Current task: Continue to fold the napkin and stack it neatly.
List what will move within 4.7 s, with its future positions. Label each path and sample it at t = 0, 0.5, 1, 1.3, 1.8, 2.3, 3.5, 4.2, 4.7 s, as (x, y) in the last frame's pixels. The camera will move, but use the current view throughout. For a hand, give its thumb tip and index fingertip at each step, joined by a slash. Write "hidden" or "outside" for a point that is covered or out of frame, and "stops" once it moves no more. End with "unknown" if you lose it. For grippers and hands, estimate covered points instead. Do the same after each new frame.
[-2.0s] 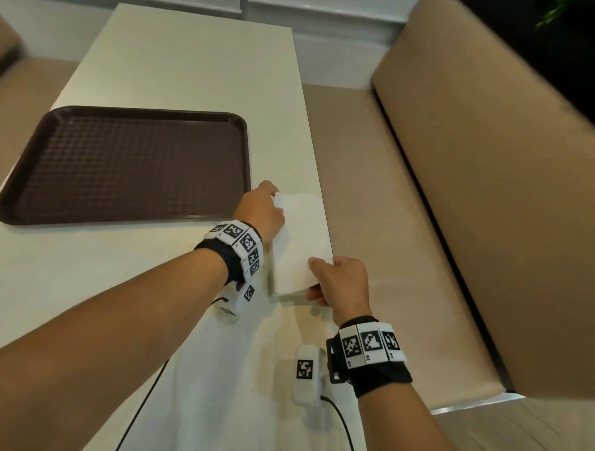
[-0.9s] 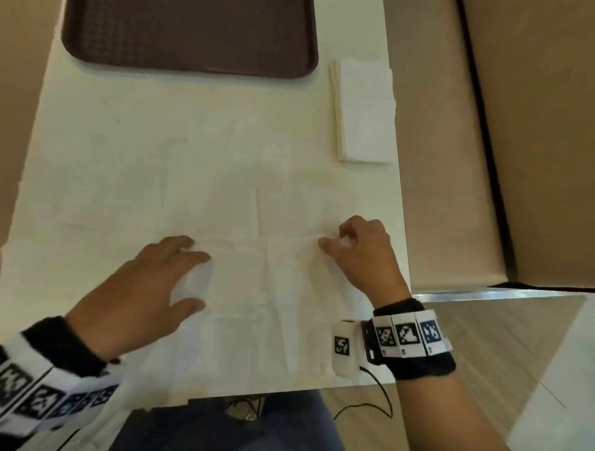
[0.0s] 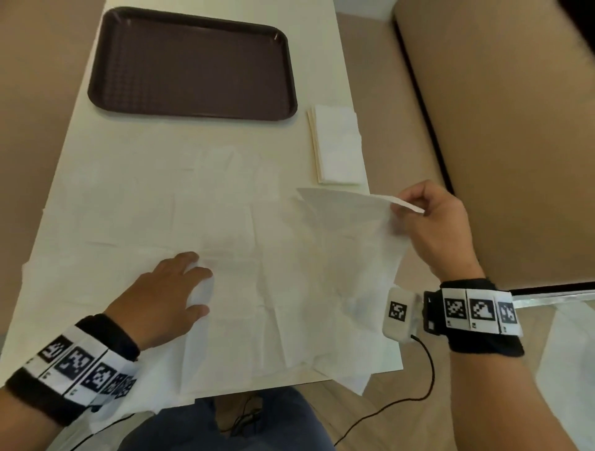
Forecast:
white paper napkin: (351, 232) (371, 232) (319, 224) (306, 187) (298, 219) (331, 200) (357, 130) (347, 139) (350, 139)
left hand: (212, 302)/(215, 264) (325, 250)/(306, 151) (295, 201)/(300, 196) (266, 173)/(276, 157) (261, 183)/(275, 181) (283, 180)/(298, 180) (332, 117)/(344, 100) (323, 138)/(331, 111) (339, 139)/(346, 124)
right hand: (393, 206)/(396, 205) (389, 188)/(394, 190) (362, 168)/(346, 183) (377, 209)/(338, 192) (360, 202)/(348, 211) (366, 165)/(352, 141) (367, 153)/(359, 168) (353, 158)/(351, 181) (351, 172)/(348, 191)

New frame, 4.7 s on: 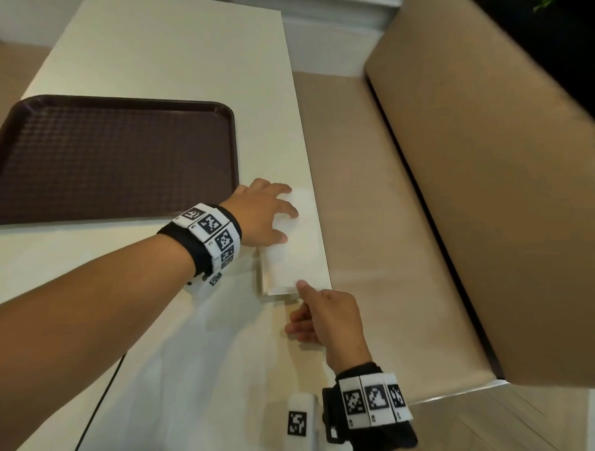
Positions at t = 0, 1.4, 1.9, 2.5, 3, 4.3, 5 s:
white paper napkin: (296, 242) (292, 215) stops
white paper napkin: hidden outside outside outside outside outside (277, 316)
left hand: (287, 235)/(298, 213) outside/(238, 395) outside/(220, 397) outside/(198, 364) outside/(113, 432) outside (269, 298)/(277, 252)
right hand: (300, 285)/(297, 310) outside/(360, 432) outside outside outside outside (284, 354)/(274, 335)

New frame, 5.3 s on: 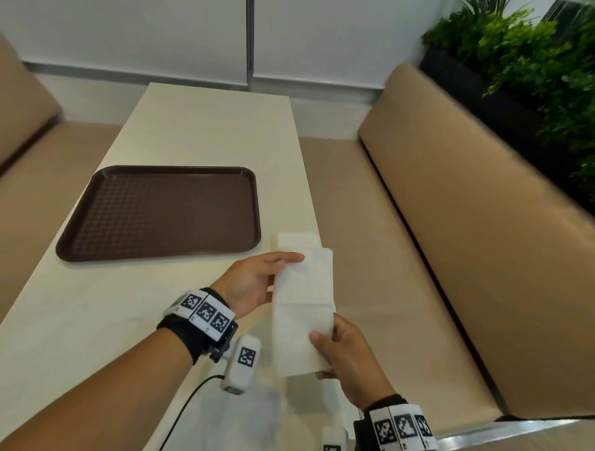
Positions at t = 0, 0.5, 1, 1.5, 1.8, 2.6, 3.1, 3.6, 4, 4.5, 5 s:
white paper napkin: (304, 309) (303, 276) (305, 271) stops
left hand: (285, 265)/(302, 260) (283, 243)/(291, 236) (291, 249)/(295, 231) (302, 266)/(308, 246) (294, 271)/(295, 239) outside outside outside outside outside outside
right hand: (314, 336)/(306, 321) (319, 317)/(319, 295) (321, 303)/(329, 270) (295, 301)/(299, 273) (287, 311)/(293, 281) outside/(277, 450) outside/(194, 437) outside/(192, 434) outside/(194, 432) outside/(194, 433) outside/(170, 450)

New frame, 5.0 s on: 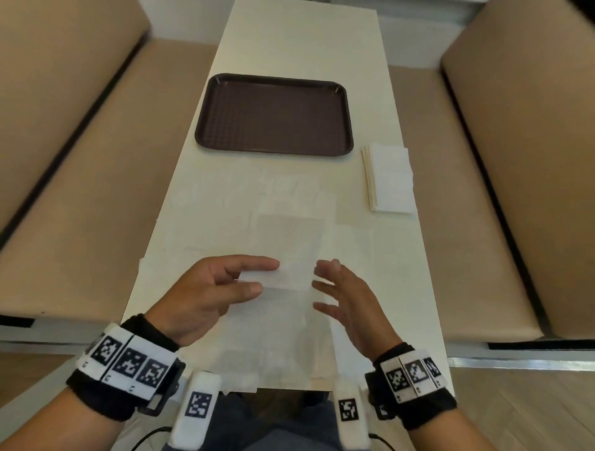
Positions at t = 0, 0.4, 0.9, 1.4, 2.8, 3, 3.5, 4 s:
white paper napkin: (279, 288) (308, 293) (358, 246) (400, 200) (395, 178) stops
left hand: (265, 289)/(273, 267) (302, 266)/(314, 244) (354, 230)/(347, 219) (391, 194)/(396, 192) (390, 147)/(389, 132) (389, 149)/(388, 137) (323, 201)/(321, 186) (243, 325)/(237, 276)
right hand: (332, 258)/(314, 261) (328, 265)/(315, 252) (356, 247)/(356, 232) (396, 221)/(405, 210) (404, 210)/(399, 222) (400, 199)/(393, 212) (358, 262)/(358, 256) (298, 281)/(306, 273)

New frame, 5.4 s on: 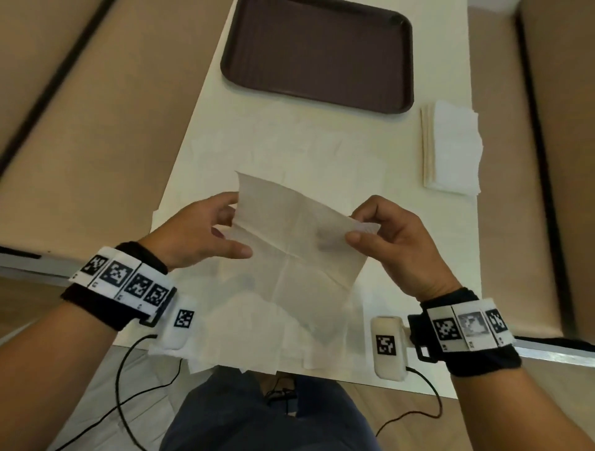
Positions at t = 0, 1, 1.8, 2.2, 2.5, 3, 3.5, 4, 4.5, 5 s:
white paper napkin: (299, 253) (404, 232) (476, 144) (464, 142) (460, 146) stops
left hand: (257, 254)/(255, 200) (406, 180)/(404, 199) (465, 114)/(471, 111) (450, 109)/(456, 93) (445, 112)/(449, 93) (452, 123)/(452, 102) (467, 108)/(456, 91) (263, 280)/(258, 225) (267, 274)/(258, 226) (265, 273)/(243, 219)
right hand: (347, 235)/(358, 234) (413, 213)/(414, 201) (478, 177)/(485, 182) (485, 168)/(484, 170) (482, 168)/(487, 170) (464, 175)/(488, 165) (454, 196)/(460, 185) (332, 251)/(341, 231) (311, 234)/(320, 219) (282, 249)/(292, 234)

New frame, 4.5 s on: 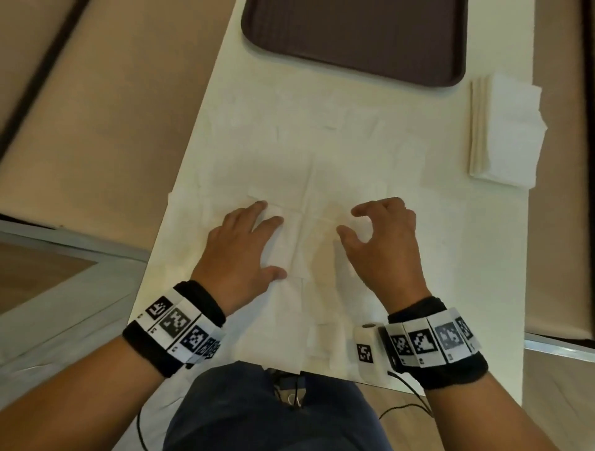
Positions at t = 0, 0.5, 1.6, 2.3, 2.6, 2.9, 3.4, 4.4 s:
white paper napkin: (305, 219) (305, 219) (325, 210) (313, 203) (293, 245) (319, 237) (358, 217) (487, 136)
left hand: (289, 268)/(280, 214) (287, 267)/(264, 206) (284, 262)/(240, 191) (266, 229)/(226, 162) (206, 177)/(225, 143) (308, 227)/(322, 206) (380, 219)/(368, 220) (513, 89)/(513, 89)
right hand: (340, 227)/(351, 210) (306, 241)/(318, 225) (323, 189)/(342, 161) (357, 188)/(353, 186) (320, 284)/(319, 260) (339, 242)/(350, 222) (389, 198)/(398, 195) (547, 156)/(549, 157)

